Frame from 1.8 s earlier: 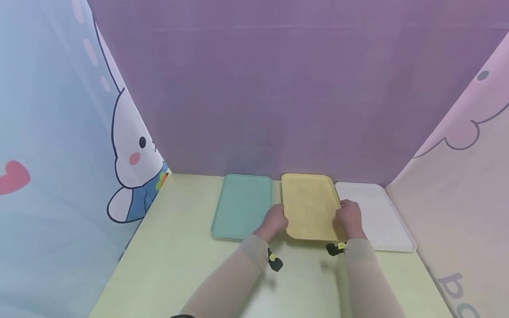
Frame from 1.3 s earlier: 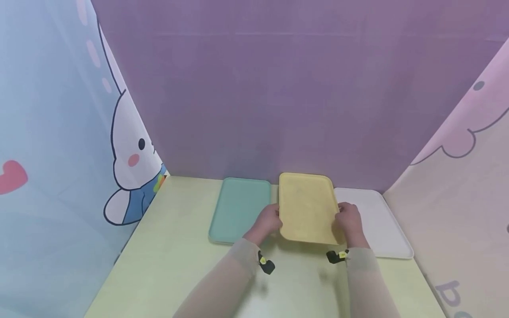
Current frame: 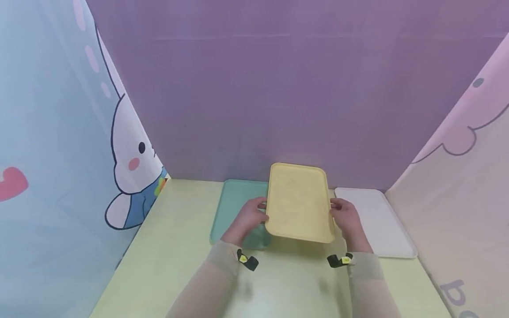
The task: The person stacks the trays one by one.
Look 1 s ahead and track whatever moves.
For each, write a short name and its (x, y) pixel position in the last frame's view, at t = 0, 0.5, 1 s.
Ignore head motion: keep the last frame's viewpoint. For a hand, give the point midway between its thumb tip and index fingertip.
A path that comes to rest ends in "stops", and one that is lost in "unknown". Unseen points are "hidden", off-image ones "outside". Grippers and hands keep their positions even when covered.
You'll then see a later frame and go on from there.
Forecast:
yellow tray: (299, 201) (291, 202) (281, 202)
left hand: (267, 210) (259, 210) (250, 210)
right hand: (330, 207) (322, 207) (312, 207)

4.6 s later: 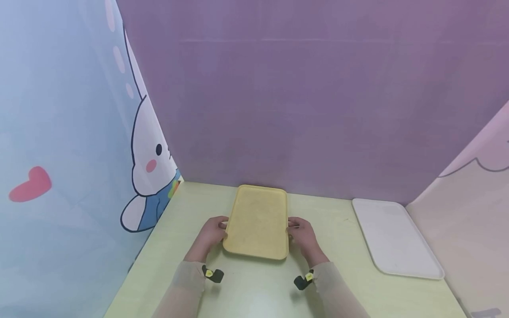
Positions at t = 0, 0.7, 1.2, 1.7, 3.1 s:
left hand: (225, 229) (225, 227) (226, 223) (245, 209) (316, 215)
right hand: (287, 225) (286, 223) (288, 220) (306, 215) (380, 234)

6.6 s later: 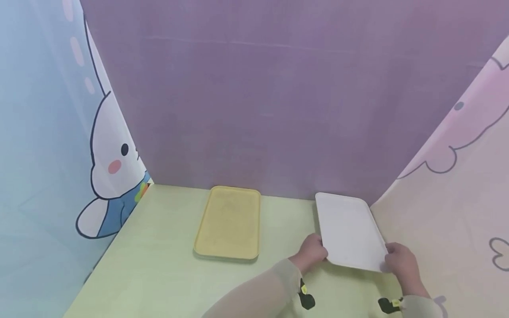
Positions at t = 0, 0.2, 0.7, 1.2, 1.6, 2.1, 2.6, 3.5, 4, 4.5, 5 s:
white tray: (351, 231) (348, 229) (335, 220) (315, 213) (298, 208) (279, 208) (263, 207) (236, 214) (232, 219) stops
left hand: (323, 257) (322, 250) (306, 233) (283, 227) (265, 225) (244, 226) (227, 226) (198, 235) (195, 239) stops
right hand: (389, 254) (386, 252) (368, 244) (348, 236) (331, 231) (311, 229) (295, 228) (266, 236) (260, 238) stops

